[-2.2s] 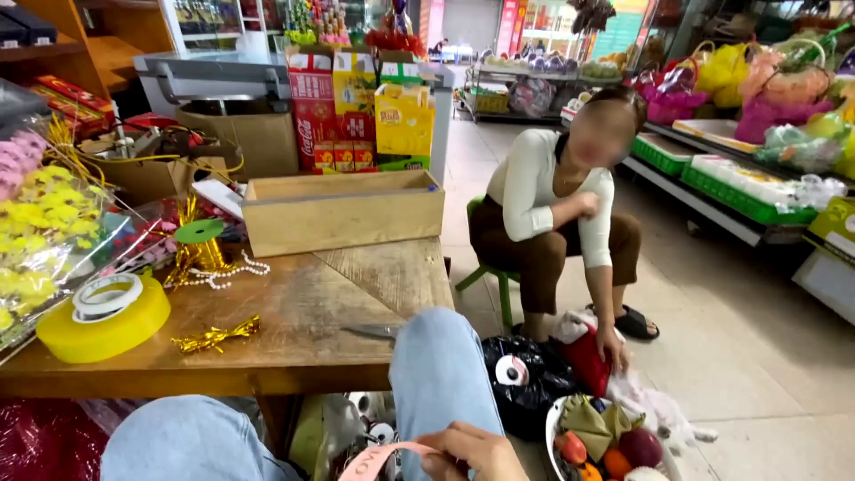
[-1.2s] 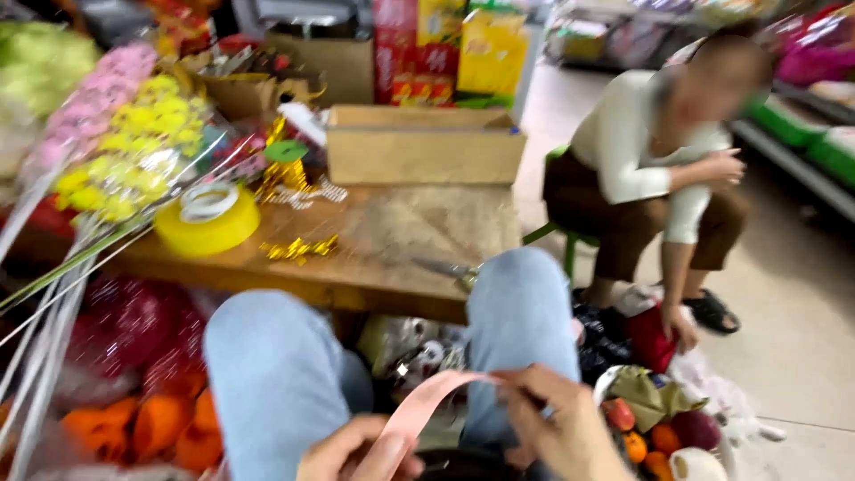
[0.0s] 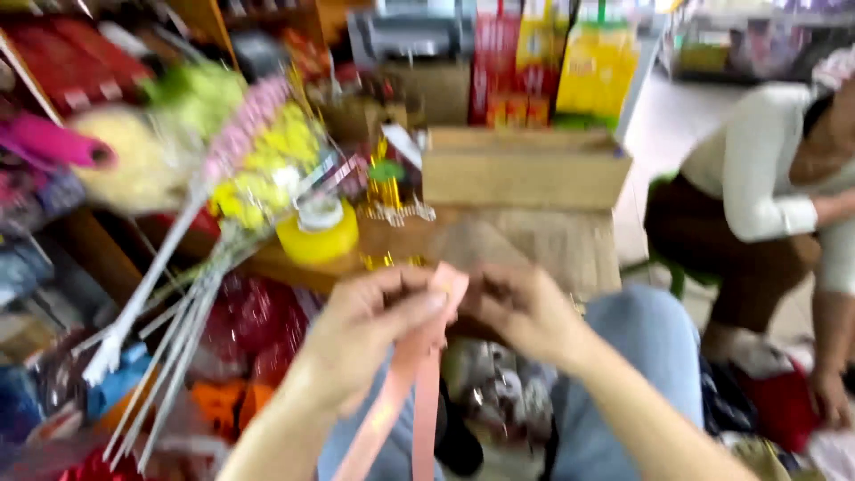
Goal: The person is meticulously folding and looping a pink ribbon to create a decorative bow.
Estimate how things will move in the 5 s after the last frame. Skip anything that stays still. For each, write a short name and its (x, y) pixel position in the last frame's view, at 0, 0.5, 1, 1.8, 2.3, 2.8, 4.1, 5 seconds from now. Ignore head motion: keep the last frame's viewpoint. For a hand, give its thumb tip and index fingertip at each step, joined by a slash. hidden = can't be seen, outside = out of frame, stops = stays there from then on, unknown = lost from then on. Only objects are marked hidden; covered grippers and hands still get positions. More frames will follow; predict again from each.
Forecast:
pink ribbon with lettering: (434, 307) (466, 315) (469, 307) (458, 327) (460, 341) (460, 363) (471, 377) (524, 324)
left hand: (441, 298)/(450, 293) (439, 354)/(446, 353) (432, 357)/(447, 358) (449, 349)/(453, 345) (451, 359)/(454, 358) (454, 377)/(453, 366) (464, 394)/(472, 358) (424, 428)/(448, 422)
right hand: (459, 302)/(452, 297) (497, 262)/(488, 257) (513, 275)/(504, 269) (483, 309)/(462, 295) (460, 361)/(460, 358) (463, 368)/(465, 369) (467, 377)/(463, 367) (531, 307)/(541, 308)

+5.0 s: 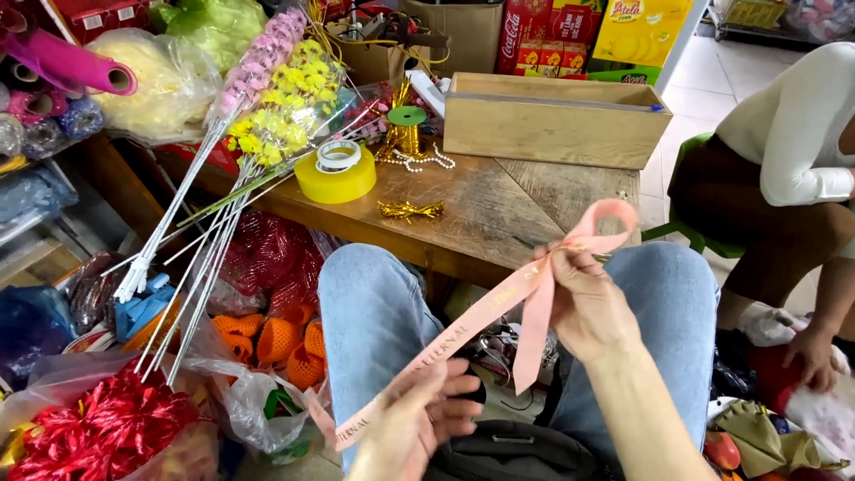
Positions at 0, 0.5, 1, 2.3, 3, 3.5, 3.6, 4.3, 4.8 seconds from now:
pink ribbon with lettering: (545, 271) (585, 302) (536, 308) (502, 319) (469, 335) (455, 342) (451, 345) (439, 356) (437, 358)
left hand: (439, 364)/(462, 361) (390, 367)/(427, 375) (402, 302)/(412, 298) (363, 305)/(342, 295) (411, 359)/(409, 330) (420, 367)/(414, 327) (423, 370)/(418, 327) (434, 377)/(430, 323) (435, 378)/(428, 321)
right hand: (553, 255)/(564, 257) (591, 281)/(591, 278) (528, 309)/(525, 308) (493, 326)/(497, 328) (461, 339)/(461, 336) (452, 350)/(448, 350) (449, 356)/(444, 356) (443, 362)/(432, 370) (441, 362)/(440, 360)

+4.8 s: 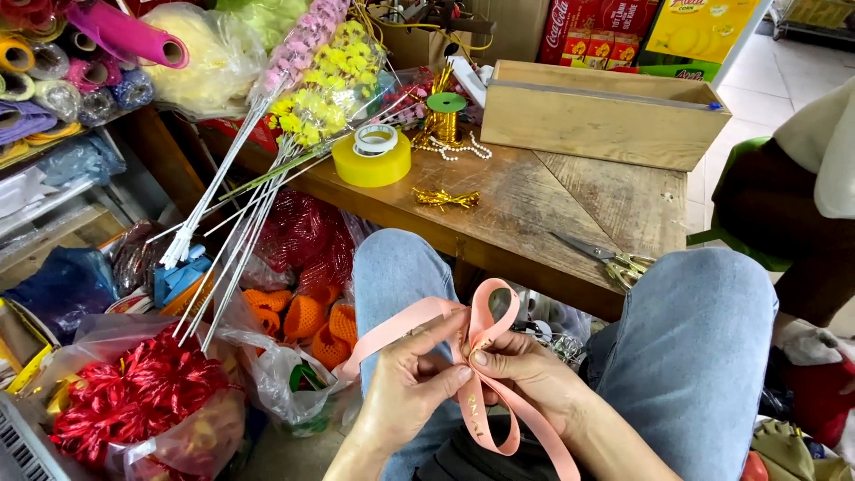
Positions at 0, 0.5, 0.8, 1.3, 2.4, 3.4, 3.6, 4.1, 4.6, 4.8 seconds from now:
pink ribbon with lettering: (470, 353) (471, 354) (477, 359) (480, 369) (551, 310) (489, 328) (484, 330) (477, 333) (486, 328) (491, 330)
left hand: (468, 372)/(464, 314) (470, 376)/(468, 316) (478, 384)/(482, 321) (475, 388)/(479, 313) (462, 316)/(477, 298) (453, 358)/(461, 305) (454, 362)/(464, 309) (452, 357)/(462, 310) (452, 341)/(442, 300) (463, 344)/(463, 329)
right hand: (474, 357)/(473, 354) (474, 361)/(472, 356) (479, 369)/(475, 359) (477, 373)/(482, 362) (539, 326)/(538, 315) (482, 339)/(480, 327) (481, 338)/(483, 326) (469, 338)/(484, 344) (480, 332)/(488, 330) (488, 337)/(498, 335)

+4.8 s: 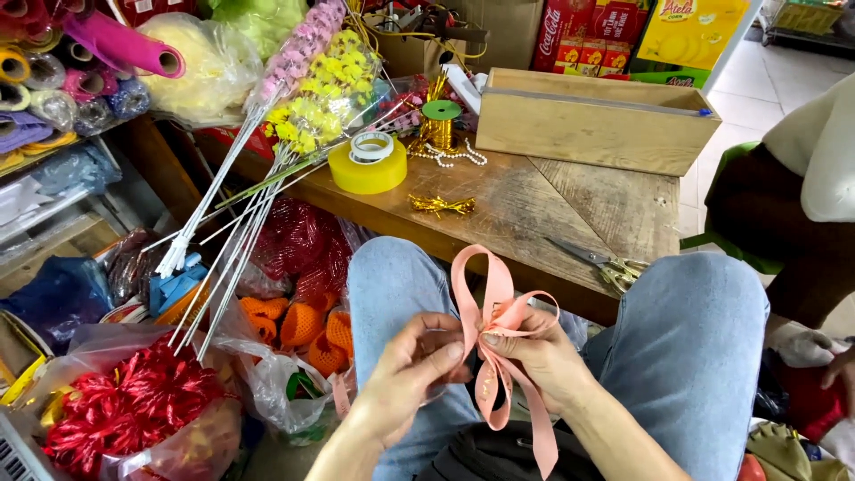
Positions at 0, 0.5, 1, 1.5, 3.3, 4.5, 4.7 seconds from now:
pink ribbon with lettering: (486, 331) (546, 325) (514, 340) (500, 340) (553, 309) (472, 337) (470, 339)
left hand: (459, 346)/(459, 330) (402, 345)/(426, 339) (402, 387)/(428, 370) (420, 384)/(430, 337) (352, 349)/(391, 328) (452, 369)/(458, 324) (452, 370)/(458, 325)
right hand: (484, 338)/(493, 336) (536, 333)/(552, 340) (506, 356)/(506, 357) (492, 356)/(485, 347) (559, 320)/(555, 314) (469, 349)/(460, 334) (466, 349)/(459, 337)

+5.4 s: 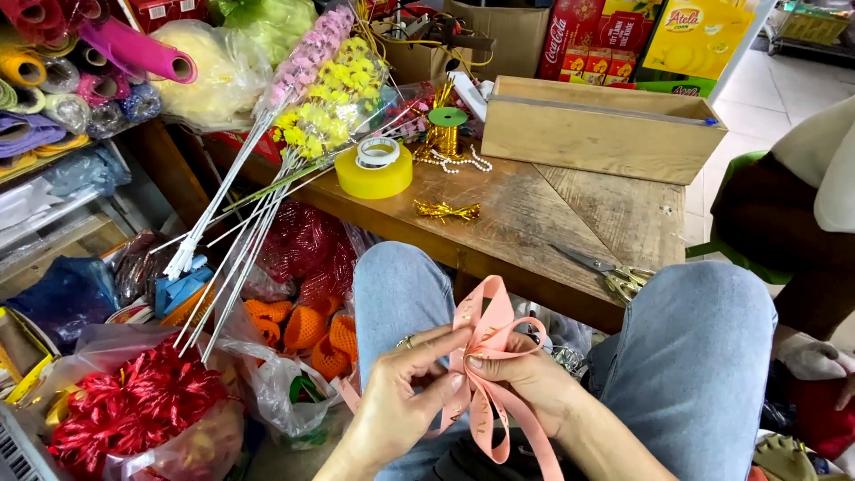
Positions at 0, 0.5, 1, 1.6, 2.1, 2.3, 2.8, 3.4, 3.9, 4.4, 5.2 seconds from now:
pink ribbon with lettering: (478, 354) (484, 354) (547, 279) (641, 301) (544, 314) (529, 318) (505, 334) (489, 347) (484, 347) (489, 346) (505, 353)
left hand: (455, 379)/(468, 334) (462, 382)/(475, 336) (453, 375)/(462, 363) (385, 298)/(409, 278) (430, 296)/(415, 300) (423, 302)/(414, 301) (449, 333)/(441, 330) (465, 361)/(466, 318) (475, 367)/(478, 319) (471, 370)/(479, 315) (471, 375)/(486, 338)
right hand: (469, 363)/(466, 347) (470, 364)/(472, 352) (543, 271)/(550, 267) (644, 297)/(652, 286) (526, 314)/(530, 312) (513, 316)/(520, 315) (490, 334)/(495, 343) (484, 353)/(483, 345) (483, 352)/(476, 336) (480, 351)/(474, 337) (487, 360)/(486, 353)

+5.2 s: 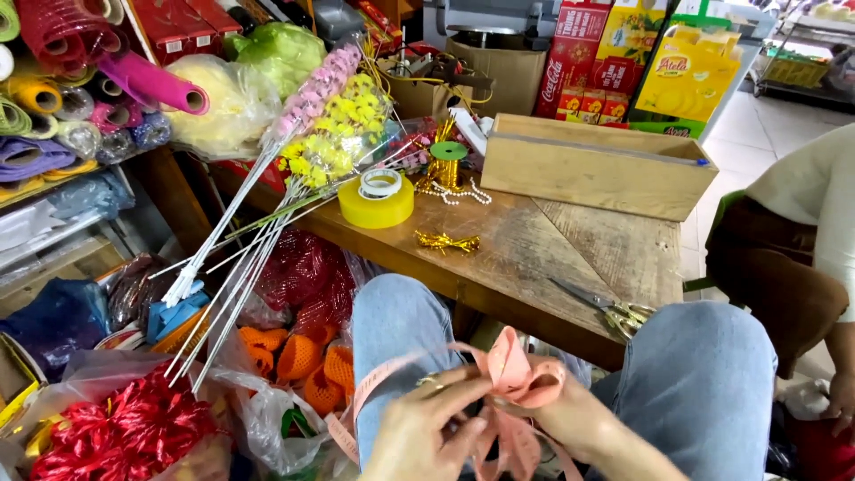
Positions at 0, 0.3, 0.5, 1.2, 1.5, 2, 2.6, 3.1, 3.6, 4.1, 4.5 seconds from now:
pink ribbon with lettering: (508, 391) (557, 400) (589, 380) (540, 349) (544, 359) (574, 375) (483, 374) (480, 380) stops
left hand: (473, 415)/(489, 376) (433, 398)/(446, 350) (408, 386)/(436, 348) (421, 338)/(413, 331) (416, 345)/(406, 334) (405, 384)/(399, 371) (448, 396)/(453, 351) (453, 404)/(460, 358) (454, 404)/(462, 359) (453, 403)/(463, 353) (457, 400)/(462, 350)
right hand: (489, 398)/(488, 391) (589, 391)/(570, 391) (622, 374)/(617, 363) (526, 352)/(528, 339) (526, 364)/(531, 355) (568, 391)/(539, 376) (472, 376)/(465, 365) (471, 382)/(457, 360) (470, 381)/(460, 361) (468, 384)/(464, 369) (466, 382)/(462, 369)

